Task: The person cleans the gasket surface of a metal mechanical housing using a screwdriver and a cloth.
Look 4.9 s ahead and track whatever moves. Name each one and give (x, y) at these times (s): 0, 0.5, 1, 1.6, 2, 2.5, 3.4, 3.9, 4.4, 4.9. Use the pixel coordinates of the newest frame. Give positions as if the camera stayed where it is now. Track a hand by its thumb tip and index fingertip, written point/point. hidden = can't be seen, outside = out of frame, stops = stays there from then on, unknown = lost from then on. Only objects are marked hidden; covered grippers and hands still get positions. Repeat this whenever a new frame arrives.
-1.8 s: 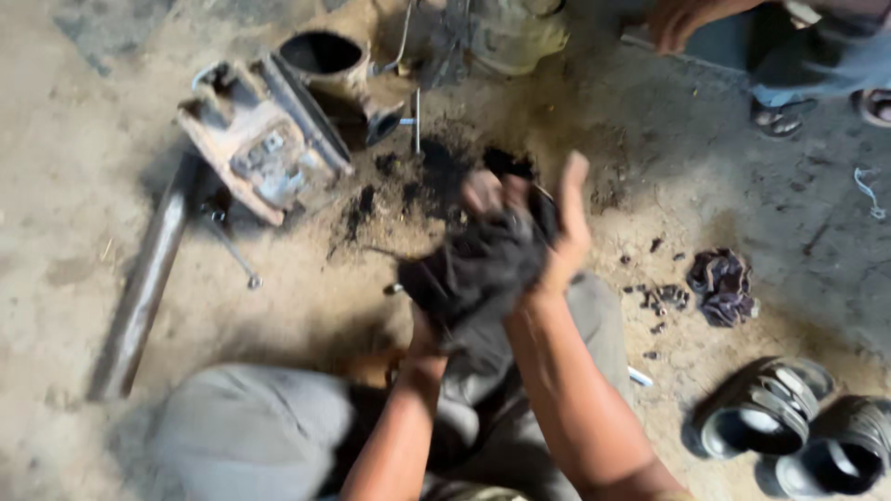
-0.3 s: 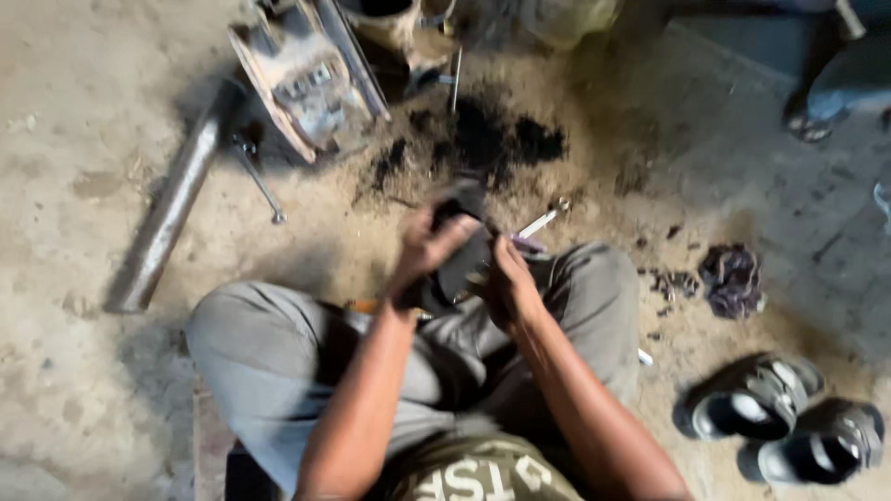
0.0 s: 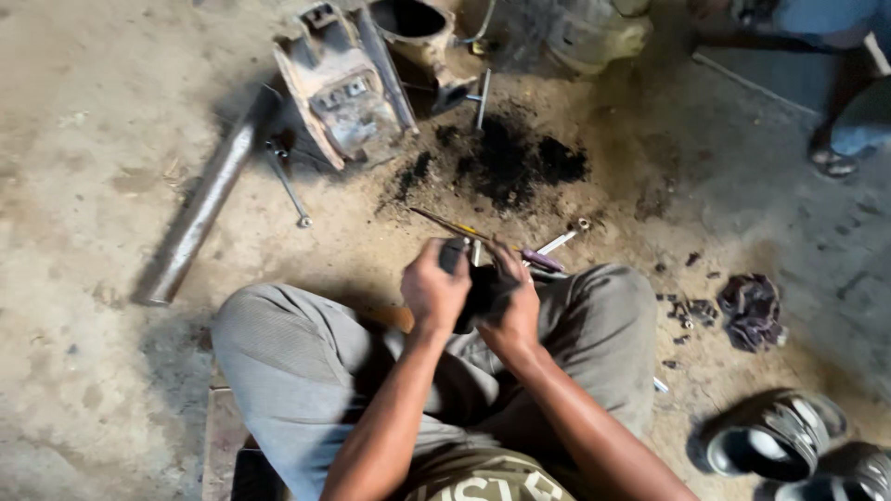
black cloth: (477, 285) (466, 237) (486, 285) (450, 246) (470, 281) (475, 309) (505, 324) (538, 300) (485, 288) (459, 324)
left hand: (471, 247)/(452, 242) (462, 212)/(455, 198) (502, 257)/(506, 238) (462, 258)/(461, 248) (470, 266)/(473, 251) (496, 307)/(517, 297) (525, 333)/(508, 290) (547, 299)/(526, 260) (482, 295)/(471, 261) (663, 419)/(685, 406)
right hand: (495, 284)/(500, 246) (578, 250)/(507, 247) (518, 284)/(519, 275) (512, 307)/(482, 317) (521, 316)/(488, 315) (489, 306)/(496, 282) (629, 402)/(666, 376) (627, 491)/(625, 472) outside/(606, 481) (584, 493)/(598, 460)

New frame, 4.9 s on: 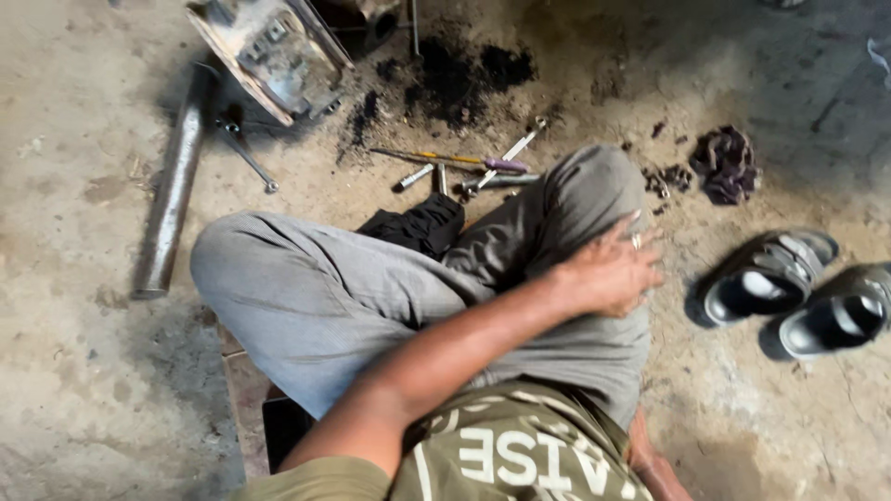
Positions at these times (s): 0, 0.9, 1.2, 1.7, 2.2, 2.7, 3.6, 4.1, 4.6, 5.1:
red and green packet: hidden hidden hidden hidden (555, 236) (447, 231) (206, 280) outside hidden hidden
red and green packet: hidden hidden hidden hidden (529, 254) (388, 243) (208, 297) outside hidden hidden
left hand: (641, 303)/(661, 286) (651, 296)/(647, 294) (646, 292)/(643, 289) (639, 291)/(638, 281) (539, 253)/(541, 234) (387, 256)/(382, 253) (208, 312)/(188, 326) outside (32, 246)/(23, 256) (26, 245)/(15, 253)
right hand: (594, 406)/(604, 375) (630, 418)/(631, 409) (628, 420)/(631, 413) (645, 465)/(651, 462) (570, 265)/(589, 227) (465, 232)/(467, 231) (356, 272)/(355, 255) (480, 243)/(481, 237) (454, 256)/(460, 245) (455, 258)/(457, 246)

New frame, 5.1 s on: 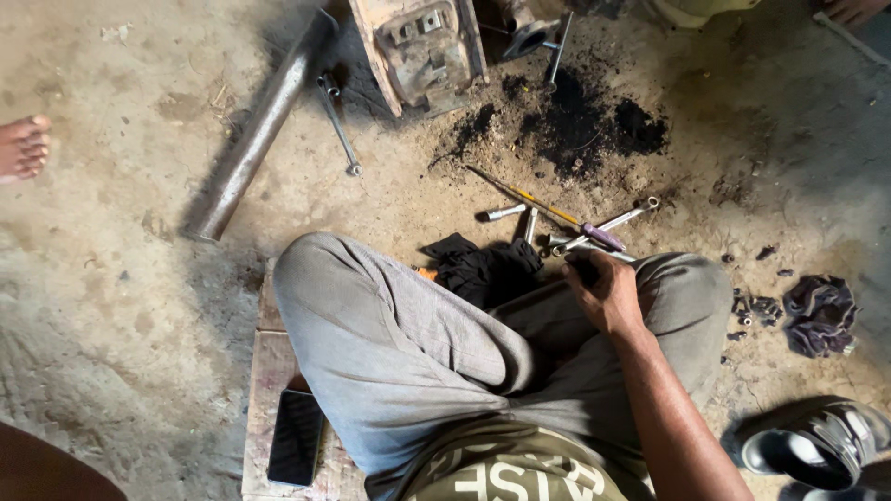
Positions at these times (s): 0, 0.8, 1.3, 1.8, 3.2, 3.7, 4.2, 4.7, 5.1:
yellow screwdriver with purple handle: (547, 210) (547, 210) (532, 213) (523, 225) (500, 213) (527, 219) (634, 78) (574, 101) (569, 103)
metal housing with oval flange: (420, 46) (420, 46) (420, 46) (428, 41) (457, 67) (464, 55) (452, 60) (462, 53) (460, 54)
left hand: (146, 105)/(133, 109) (131, 111)/(115, 114) (249, 52)/(227, 38) outside (381, 76)/(357, 42) (383, 66)/(354, 38) (398, 41)/(330, 49) (410, 41)/(327, 29) (410, 44)/(330, 38)
right hand: (567, 270)/(571, 257) (561, 265)/(567, 253) (553, 252)/(554, 228) (557, 250)/(559, 239) (519, 247)/(507, 217) (540, 238)/(530, 209) (651, 83)/(616, 82) (574, 98)/(550, 87) (571, 100)/(544, 92)

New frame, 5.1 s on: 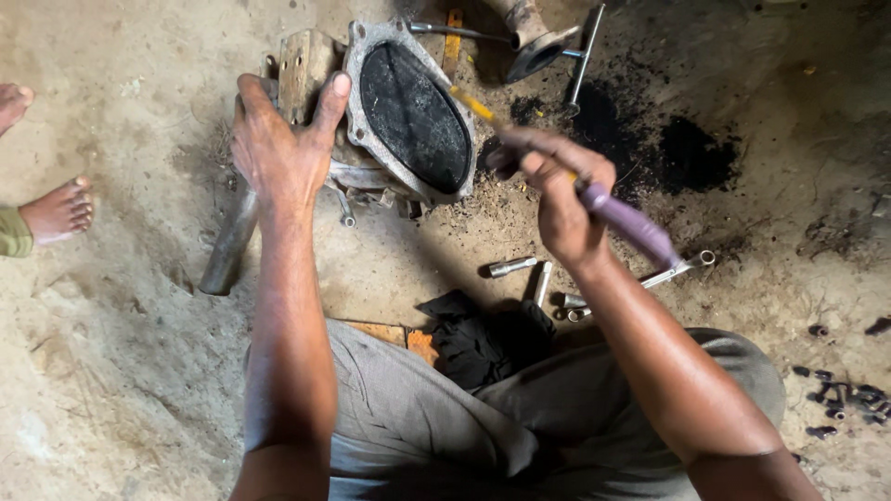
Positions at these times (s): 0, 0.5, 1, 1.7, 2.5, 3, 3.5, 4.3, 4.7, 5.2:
yellow screwdriver with purple handle: (540, 153) (543, 151) (514, 188) (397, 191) (408, 196) (378, 22) (439, 17) (538, 111) (520, 164) (495, 167)
metal housing with oval flange: (373, 117) (376, 114) (380, 118) (361, 113) (358, 115) (365, 111) (367, 107) (351, 113) (368, 113) (367, 106)
left hand: (347, 85)/(271, 87) (343, 87)/(273, 90) (356, 87)/(269, 84) (352, 94)/(267, 81) (347, 83)/(264, 62) (356, 80)/(284, 74) (356, 81)/(279, 67) (347, 82)/(256, 68) stops
right hand: (534, 156)/(511, 136) (549, 160)/(520, 130) (497, 194)/(479, 170) (389, 213)/(369, 171) (392, 182)/(366, 163) outside (442, 45)/(443, 49) (518, 112)/(515, 107) (541, 177)/(536, 161) (513, 173)/(504, 159)

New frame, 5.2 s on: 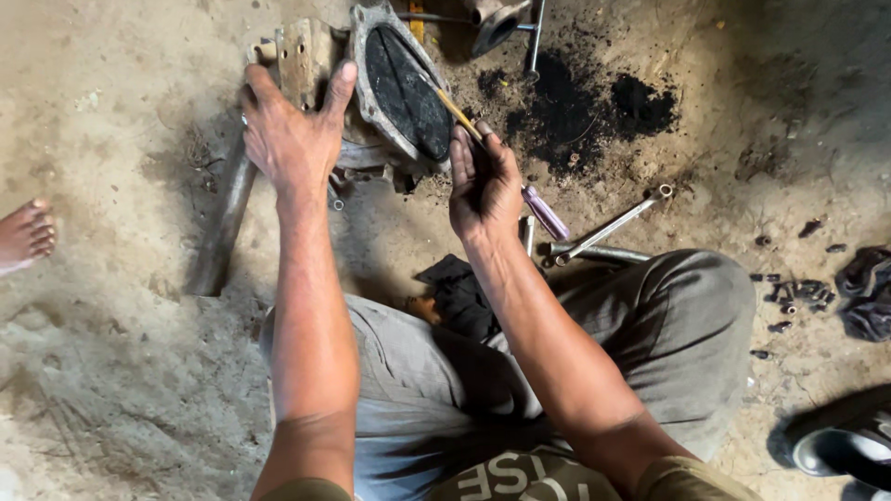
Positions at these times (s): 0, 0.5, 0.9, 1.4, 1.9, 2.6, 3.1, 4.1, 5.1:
yellow screwdriver with purple handle: (477, 136) (475, 137) (471, 140) (492, 160) (473, 173) (467, 178) (476, 164) (548, 156) (558, 145)
metal housing with oval flange: (358, 92) (359, 97) (359, 101) (358, 101) (360, 98) (363, 100) (360, 104) (357, 103) (372, 107)
left hand: (357, 75)/(253, 66) (358, 76)/(254, 70) (359, 79)/(259, 74) (356, 80)/(259, 72) (356, 77)/(255, 72) (363, 80)/(257, 74) (362, 85)/(255, 78) (366, 90)/(258, 77) (375, 99)/(273, 88)
right hand: (495, 139)/(483, 129) (491, 140)/(481, 131) (487, 145)/(478, 135) (500, 156)/(488, 144) (482, 172)/(473, 161) (478, 177)/(470, 164) (489, 171)/(480, 163) (548, 148)/(531, 148) (525, 145)/(516, 141)

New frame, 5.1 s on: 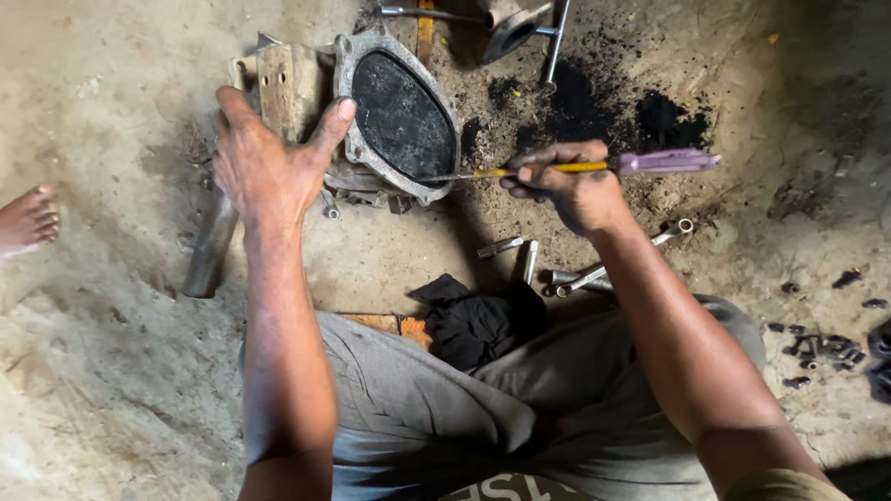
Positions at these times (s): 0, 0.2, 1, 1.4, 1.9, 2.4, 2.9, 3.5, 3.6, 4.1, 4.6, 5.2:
yellow screwdriver with purple handle: (564, 168) (575, 154) (570, 186) (568, 186) (576, 189) (576, 183) (572, 190) (573, 233) (559, 242) (539, 257) stops
metal housing with oval flange: (351, 117) (353, 121) (352, 116) (351, 118) (351, 126) (351, 126) (353, 123) (378, 126) (379, 114) (371, 112) (373, 121) (373, 123)
left hand: (351, 112)/(240, 96) (353, 119)/(232, 96) (351, 118)/(237, 97) (352, 121)/(233, 97) (351, 125)/(227, 98) (352, 126)/(227, 102) (351, 129)/(234, 110) (369, 96)/(307, 69) (380, 97)/(316, 66) (365, 110)/(310, 76) (364, 109)/(307, 88) (363, 112)/(307, 87)
right hand: (525, 166)/(517, 159) (537, 156)/(528, 148) (518, 182)/(512, 167) (522, 187)/(516, 173) (529, 191)/(523, 188) (537, 189)/(527, 184) (518, 195)/(511, 185) (507, 222)/(503, 213) (501, 230)/(496, 221) (493, 240)/(489, 228) (503, 248)/(500, 236) (500, 246)/(494, 232)

